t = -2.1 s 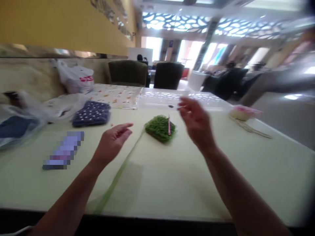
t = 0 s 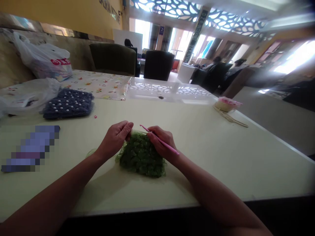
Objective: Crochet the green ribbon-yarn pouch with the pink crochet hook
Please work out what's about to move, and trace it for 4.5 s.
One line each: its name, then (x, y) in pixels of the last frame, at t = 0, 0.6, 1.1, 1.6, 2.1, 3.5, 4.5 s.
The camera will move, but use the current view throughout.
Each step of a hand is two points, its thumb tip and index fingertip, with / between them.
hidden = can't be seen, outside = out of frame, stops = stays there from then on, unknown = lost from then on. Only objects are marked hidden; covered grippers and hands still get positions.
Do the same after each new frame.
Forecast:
green ribbon-yarn pouch: (142, 155) (140, 158) (142, 159) (141, 162) (138, 160) (136, 158) (138, 161)
pink crochet hook: (160, 140) (160, 141) (158, 143) (158, 144) (161, 141) (159, 145) (158, 148)
left hand: (134, 123)/(129, 136) (121, 116)/(133, 109) (140, 134)/(142, 135) (143, 141)/(148, 133) (142, 141)/(146, 134) (137, 137)/(142, 125) (137, 138)/(145, 126)
right hand: (149, 134)/(147, 134) (147, 136)/(146, 136) (146, 137)/(145, 136) (145, 141)/(141, 133) (147, 140)/(143, 137) (146, 139)/(144, 143) (145, 141)/(147, 147)

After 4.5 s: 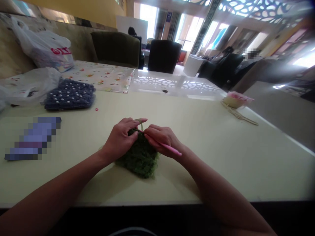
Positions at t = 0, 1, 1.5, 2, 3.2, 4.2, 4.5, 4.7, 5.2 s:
green ribbon-yarn pouch: (138, 155) (132, 156) (133, 158) (135, 156) (134, 160) (132, 161) (136, 164) (137, 155) (138, 160)
pink crochet hook: (160, 143) (160, 145) (165, 141) (166, 138) (156, 154) (166, 139) (160, 146) (168, 139) (162, 142)
left hand: (138, 132)/(147, 120) (137, 131)/(143, 117) (136, 135)/(146, 122) (136, 133)/(145, 121) (140, 137)/(149, 124) (137, 135)/(145, 123) (143, 140)/(148, 131) (136, 133)/(143, 123) (140, 138)/(148, 123)
right hand: (147, 135)/(149, 142) (148, 138)/(143, 138) (152, 135)/(150, 142) (151, 132)/(150, 139) (141, 144)/(143, 143) (151, 134)/(150, 140) (146, 138)/(144, 137) (152, 132)/(148, 136) (146, 135)/(145, 136)

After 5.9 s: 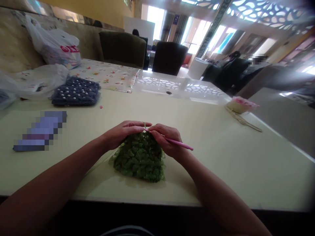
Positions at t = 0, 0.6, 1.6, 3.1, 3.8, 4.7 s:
green ribbon-yarn pouch: (139, 157) (134, 157) (137, 155) (142, 156) (131, 163) (135, 158)
pink crochet hook: (168, 140) (170, 140) (163, 146) (154, 147) (169, 141) (170, 140)
left hand: (145, 129)/(153, 124) (140, 135)/(148, 124) (143, 132)/(149, 120) (150, 132)/(150, 116) (139, 135)/(149, 120) (141, 134)/(149, 120)
right hand: (153, 132)/(148, 135) (154, 135)/(148, 138) (149, 139)/(147, 135) (151, 131)/(152, 136) (153, 135)/(152, 141) (154, 136)/(148, 138)

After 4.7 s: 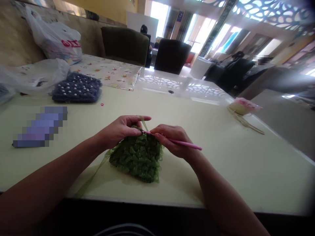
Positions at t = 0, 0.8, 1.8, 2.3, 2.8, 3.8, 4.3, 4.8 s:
green ribbon-yarn pouch: (137, 157) (142, 156) (145, 163) (146, 163) (136, 163) (136, 162) (144, 155) (139, 156)
pink crochet hook: (173, 140) (154, 150) (163, 149) (162, 146) (164, 154) (174, 141) stops
left hand: (143, 133)/(151, 119) (148, 130)/(149, 117) (148, 136)/(155, 126) (150, 135)/(151, 115) (143, 135)/(154, 122) (143, 138)/(153, 128) (144, 136)/(151, 127) (143, 130)/(150, 117)
right hand: (157, 135)/(151, 137) (150, 135)/(151, 140) (151, 138)/(152, 142) (149, 136)/(152, 138) (148, 142)/(150, 141) (156, 135)/(155, 141) stops

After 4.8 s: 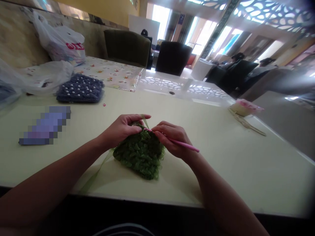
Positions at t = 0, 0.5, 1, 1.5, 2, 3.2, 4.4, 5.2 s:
green ribbon-yarn pouch: (140, 154) (145, 157) (142, 153) (147, 162) (145, 161) (140, 166) (142, 153) (146, 158)
pink crochet hook: (173, 140) (158, 147) (169, 144) (167, 146) (159, 147) (163, 147) (171, 141) (157, 150)
left hand: (144, 130)/(151, 117) (148, 132)/(153, 116) (145, 129)/(150, 116) (149, 137)/(156, 127) (150, 134)/(150, 112) (151, 139)/(156, 126) (144, 130)/(151, 116) (150, 132)/(152, 121)
right hand: (158, 133)/(152, 136) (151, 132)/(155, 140) (155, 136)/(153, 135) (154, 135)/(155, 141) (150, 134)/(153, 139) (148, 139)/(149, 136) (157, 133)/(152, 137) (150, 134)/(152, 139)

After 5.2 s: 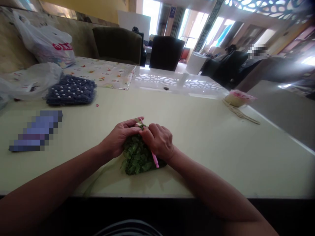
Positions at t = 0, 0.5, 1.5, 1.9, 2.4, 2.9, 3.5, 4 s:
green ribbon-yarn pouch: (140, 155) (131, 152) (140, 160) (137, 160) (129, 155) (137, 161) (133, 152) (140, 153)
pink crochet hook: (150, 146) (163, 137) (156, 140) (147, 147) (163, 139) (160, 141) (167, 135) (153, 147)
left hand: (142, 129)/(145, 118) (136, 128)/(142, 115) (142, 130)/(143, 112) (143, 131)/(147, 119) (131, 128)/(143, 117) (142, 133)/(146, 129) (135, 128)/(143, 116) (139, 129)/(146, 115)
right hand: (142, 131)/(145, 136) (148, 130)/(145, 135) (142, 132)/(145, 134) (142, 131)/(143, 136) (149, 132)/(149, 139) (145, 133)/(140, 130) (149, 130)/(142, 132) (143, 131)/(145, 137)

